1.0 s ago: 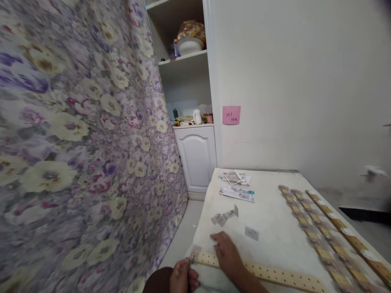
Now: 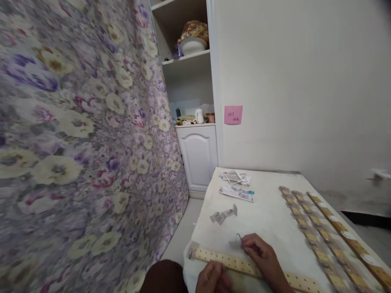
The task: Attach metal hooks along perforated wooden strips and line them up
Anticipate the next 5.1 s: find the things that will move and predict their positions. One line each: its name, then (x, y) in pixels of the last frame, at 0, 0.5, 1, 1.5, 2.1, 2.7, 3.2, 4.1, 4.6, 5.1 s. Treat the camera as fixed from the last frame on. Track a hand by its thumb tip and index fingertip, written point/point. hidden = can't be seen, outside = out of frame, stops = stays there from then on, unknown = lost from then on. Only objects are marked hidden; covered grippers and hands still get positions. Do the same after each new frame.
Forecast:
metal hook with clear adhesive pad: (236, 243) (229, 262) (224, 269) (223, 265) (205, 258) (204, 257) stops
right hand: (246, 247)/(246, 251) (238, 261)/(235, 265) (235, 263)/(227, 269) (227, 259)/(228, 263) (209, 250)/(210, 253) (208, 247)/(209, 252) (208, 246)/(210, 250) (208, 250)/(209, 251) stops

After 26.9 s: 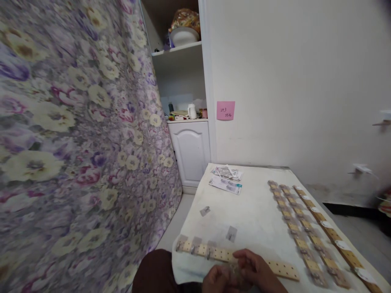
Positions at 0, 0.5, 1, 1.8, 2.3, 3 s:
metal hook with clear adhesive pad: (234, 272) (234, 269) (232, 271) (234, 271) (229, 265) (227, 256)
right hand: (240, 270)/(235, 260) (234, 264)/(234, 261) (236, 261)/(233, 258) (234, 263)/(239, 267) (233, 259)/(233, 259) (231, 247)/(230, 251)

